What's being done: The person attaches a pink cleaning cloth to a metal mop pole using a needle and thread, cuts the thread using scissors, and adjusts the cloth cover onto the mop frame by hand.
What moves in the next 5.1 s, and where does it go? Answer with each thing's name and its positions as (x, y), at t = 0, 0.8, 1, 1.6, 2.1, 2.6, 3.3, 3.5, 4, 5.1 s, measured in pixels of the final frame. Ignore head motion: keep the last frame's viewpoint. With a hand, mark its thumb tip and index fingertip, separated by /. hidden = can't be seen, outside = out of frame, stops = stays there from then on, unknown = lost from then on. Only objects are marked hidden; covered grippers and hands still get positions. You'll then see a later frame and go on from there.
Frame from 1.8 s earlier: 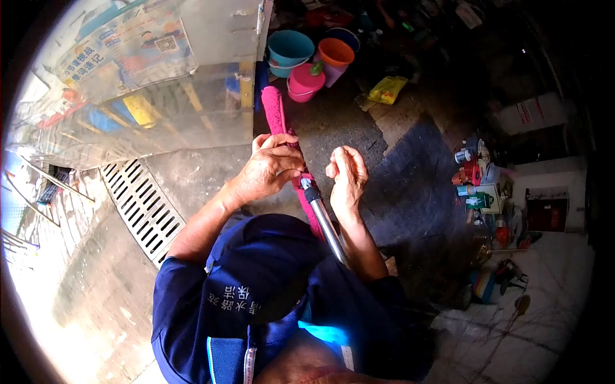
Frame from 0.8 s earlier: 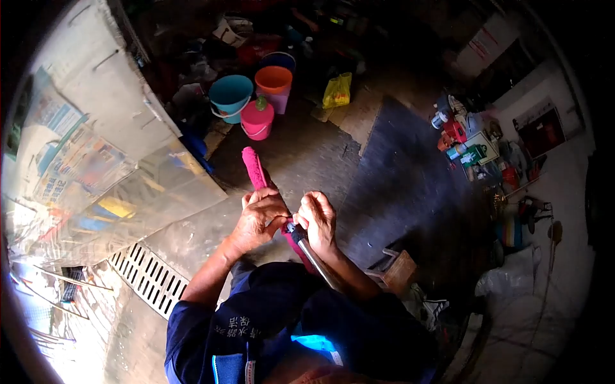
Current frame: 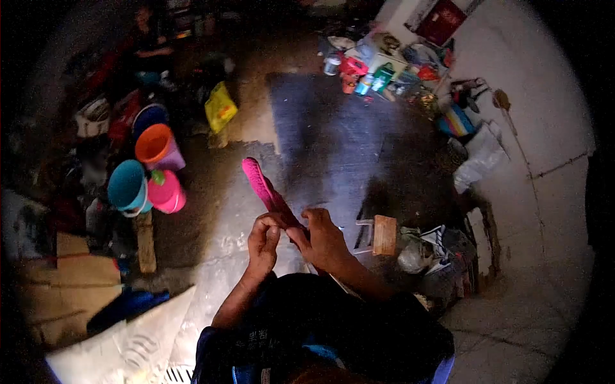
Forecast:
metal-pole mop with pink cloth cover: (291, 223) (378, 118) (400, 82) (420, 39) (398, 62) (405, 63) (397, 45) (395, 44) (401, 51) (401, 39)
left hand: (277, 227)/(279, 227) (352, 113)/(351, 110) (387, 74)/(387, 71) (418, 33)/(419, 32) (399, 59)/(399, 60) (406, 61)/(404, 61) (395, 42)/(395, 42) (393, 42)/(392, 43) (400, 50)/(399, 51) (398, 38)/(397, 37)
right hand: (291, 232)/(306, 213) (382, 138)/(387, 126) (403, 93)/(407, 82) (412, 43)/(418, 44) (395, 61)/(392, 64) (409, 67)/(408, 70) (398, 46)/(398, 46) (400, 44)/(399, 46) (395, 52)/(395, 52) (395, 50)/(395, 49)

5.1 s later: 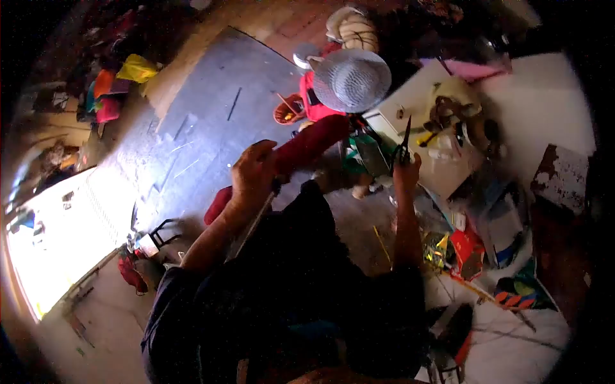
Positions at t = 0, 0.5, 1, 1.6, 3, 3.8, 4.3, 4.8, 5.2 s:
metal-pole mop with pink cloth cover: (276, 171) (236, 185) (195, 208) (184, 216) (230, 197) (289, 180) (289, 167) (303, 166) (283, 170)
black-handled scissors: (403, 147) (313, 199) (237, 230) (223, 219) (269, 199) (296, 189) (338, 181) (407, 137) (409, 122)
left hand: (271, 156)/(272, 146) (222, 163)/(213, 152) (172, 179)/(161, 171) (161, 197)/(148, 192) (211, 183)/(205, 181) (272, 180)/(266, 172) (265, 160)/(262, 158) (290, 162)/(288, 149) (281, 170)/(281, 168)
right hand: (395, 154)/(412, 153) (360, 240)/(310, 208) (270, 219)/(222, 234) (243, 218)/(215, 223) (277, 215)/(260, 207) (303, 197)/(280, 193) (333, 190)/(336, 175) (398, 150)/(413, 144) (402, 125)/(408, 122)

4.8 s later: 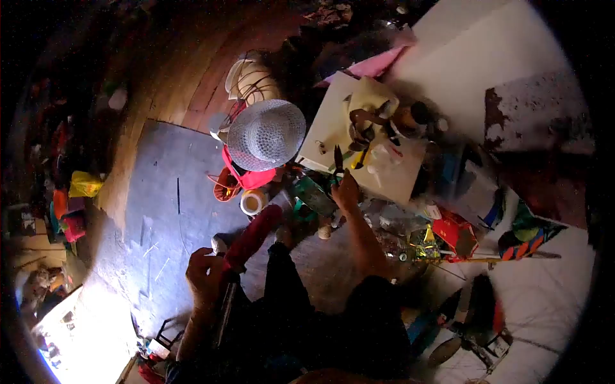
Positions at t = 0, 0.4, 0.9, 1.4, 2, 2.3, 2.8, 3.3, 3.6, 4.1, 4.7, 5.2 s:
metal-pole mop with pink cloth cover: (234, 261) (224, 265) (195, 280) (119, 327) (103, 336) (90, 337) (83, 330) (76, 329) (65, 327) (62, 316) (59, 314) (57, 309)
black-handled scissors: (337, 168) (333, 152) (331, 151) (331, 151) hidden hidden hidden hidden hidden hidden hidden hidden
sewing needle with thread: hidden hidden hidden hidden hidden (67, 298) (72, 319) (69, 325) (68, 319) (67, 310) (67, 298) hidden
left hand: (221, 262)/(213, 252) (222, 266)/(222, 264) (197, 275)/(190, 266) (122, 329)/(114, 317) (101, 334)/(98, 328) (85, 332)/(84, 329) (77, 323)/(77, 321) (73, 326)/(74, 326) (65, 329)/(65, 328) (62, 317)/(62, 317) (58, 315)/(58, 315) (56, 309)/(56, 310)
right hand: (334, 186)/(347, 171) (328, 159)/(333, 152) (271, 198)/(272, 188) (133, 324)/(133, 317) (100, 334)/(101, 330) (67, 297)/(68, 298) (69, 314)/(70, 316) (66, 322)/(67, 323) (61, 316)/(62, 315) (61, 314)/(62, 316) (66, 298)/(67, 298) (107, 266)/(110, 264)

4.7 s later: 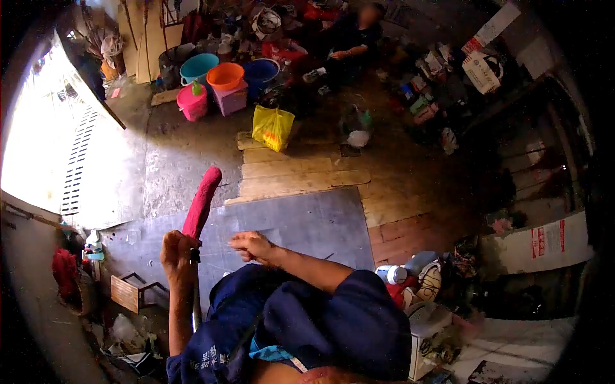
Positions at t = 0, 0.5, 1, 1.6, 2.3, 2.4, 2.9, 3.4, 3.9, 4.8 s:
metal-pole mop with pink cloth cover: (193, 245) (203, 237) (216, 223) (167, 218) (82, 206) (78, 199) (57, 165) (34, 146) (29, 133) hidden
left hand: (186, 238)/(187, 241) (198, 231)/(199, 233) (192, 204)/(193, 206) (137, 204)/(139, 205) (65, 203)/(67, 203) (63, 198)/(64, 199) (48, 171)/(49, 171) (33, 145)/(33, 145) (29, 129)/(30, 130) unknown
right hand: (229, 242)/(231, 245) (304, 283)/(310, 287) (324, 285)/(327, 290) (321, 264)/(327, 269) (186, 217)/(194, 220) (177, 211)/(185, 213) (128, 178)/(134, 179) (36, 142)/(37, 142) (31, 128)/(31, 131) unknown

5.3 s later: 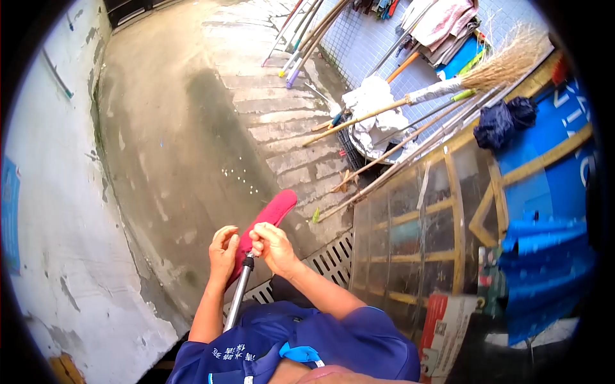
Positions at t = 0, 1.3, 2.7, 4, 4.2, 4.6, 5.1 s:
metal-pole mop with pink cloth cover: (249, 252) (279, 37) outside outside outside outside outside
left hand: (236, 236)/(235, 229) (268, 38)/(270, 42) outside/(261, 1) outside outside outside outside
right hand: (259, 227)/(257, 232) outside outside outside outside unknown

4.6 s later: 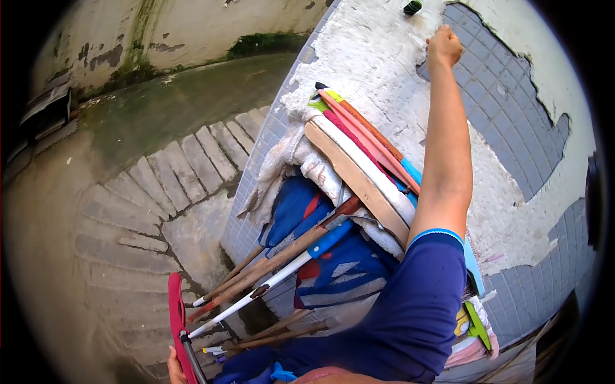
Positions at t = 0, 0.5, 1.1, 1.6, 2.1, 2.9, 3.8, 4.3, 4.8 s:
metal-pole mop with pink cloth cover: (181, 332) (157, 341) (121, 383) (117, 381) hidden hidden hidden hidden hidden
left hand: (180, 342)/(185, 343) (145, 351)/(148, 349) (121, 382)/(121, 379) (107, 361)/(91, 357) unknown
right hand: (446, 26)/(437, 33) (113, 80)/(120, 95) outside outside outside unknown

